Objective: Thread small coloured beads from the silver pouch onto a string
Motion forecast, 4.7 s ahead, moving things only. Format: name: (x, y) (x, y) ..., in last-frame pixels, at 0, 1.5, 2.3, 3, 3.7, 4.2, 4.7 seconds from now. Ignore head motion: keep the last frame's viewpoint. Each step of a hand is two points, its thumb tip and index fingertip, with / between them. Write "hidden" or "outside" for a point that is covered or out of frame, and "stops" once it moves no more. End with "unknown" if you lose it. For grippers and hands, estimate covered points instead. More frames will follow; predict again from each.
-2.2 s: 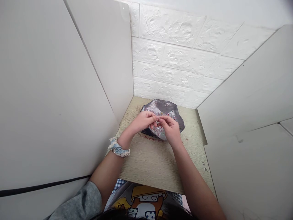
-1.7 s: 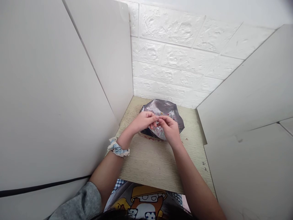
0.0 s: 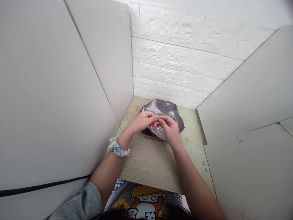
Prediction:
thin clear string with threaded beads: (157, 118) (157, 118) (157, 119) (160, 119) (167, 114) (199, 116) (161, 115)
left hand: (161, 117)/(156, 123) (161, 116)/(156, 123) (161, 119)/(157, 124) (162, 118)/(161, 122) (159, 117)/(154, 123) (156, 117)/(151, 125) (153, 111)/(147, 129)
right hand: (160, 120)/(157, 119) (158, 120)/(156, 120) (160, 121)/(157, 123) (162, 121)/(159, 124) (202, 109)/(197, 111) unknown

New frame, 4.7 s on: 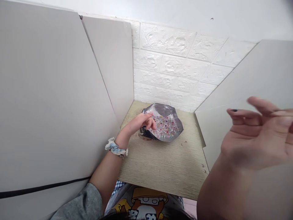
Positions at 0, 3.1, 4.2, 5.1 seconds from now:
thin clear string with threaded beads: (160, 116) (154, 115) (159, 122) (162, 122)
left hand: (153, 113)/(147, 130) (154, 113)/(154, 117) (159, 122)/(157, 126) (164, 122)/(162, 128)

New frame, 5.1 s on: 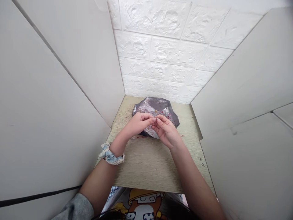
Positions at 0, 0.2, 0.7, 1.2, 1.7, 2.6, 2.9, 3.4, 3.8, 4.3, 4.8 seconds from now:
left hand: (158, 119)/(156, 125) (157, 120)/(156, 126) (157, 119)/(154, 126) (155, 119)/(148, 129) (157, 120)/(153, 126) (152, 114)/(150, 119) (152, 116)/(150, 120) (155, 118)/(153, 123) stops
right hand: (158, 120)/(158, 118) (158, 120)/(158, 118) (156, 121)/(156, 119) (155, 123)/(154, 124) (159, 120)/(156, 121) (148, 128)/(147, 130) (147, 128)/(147, 130) (157, 117)/(157, 117) stops

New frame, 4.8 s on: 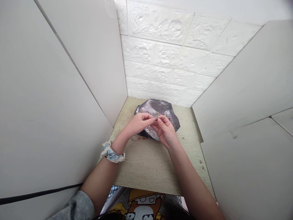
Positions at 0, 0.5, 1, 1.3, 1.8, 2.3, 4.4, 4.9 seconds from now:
left hand: (157, 120)/(153, 125) (155, 120)/(154, 126) (159, 120)/(159, 128) (157, 121)/(159, 125) (159, 123)/(160, 126) (149, 115)/(147, 121) (155, 118)/(157, 124) (155, 119)/(157, 124)
right hand: (158, 120)/(159, 119) (156, 121)/(157, 120) (155, 123)/(156, 126) (165, 119)/(165, 120) (159, 123)/(156, 123) (210, 119)/(208, 121) unknown

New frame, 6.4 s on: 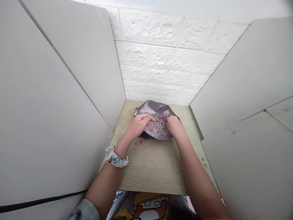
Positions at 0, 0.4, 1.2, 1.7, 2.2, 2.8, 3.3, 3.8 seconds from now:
left hand: (151, 118)/(154, 123) (151, 116)/(154, 122) (154, 121)/(154, 128) (155, 121)/(153, 128) (154, 121)/(152, 129) (154, 123)/(153, 130) (155, 118)/(151, 127) (155, 118)/(152, 125)
right hand: (168, 122)/(167, 124) (167, 122)/(166, 124) (157, 117)/(154, 117) (156, 117)/(154, 117) stops

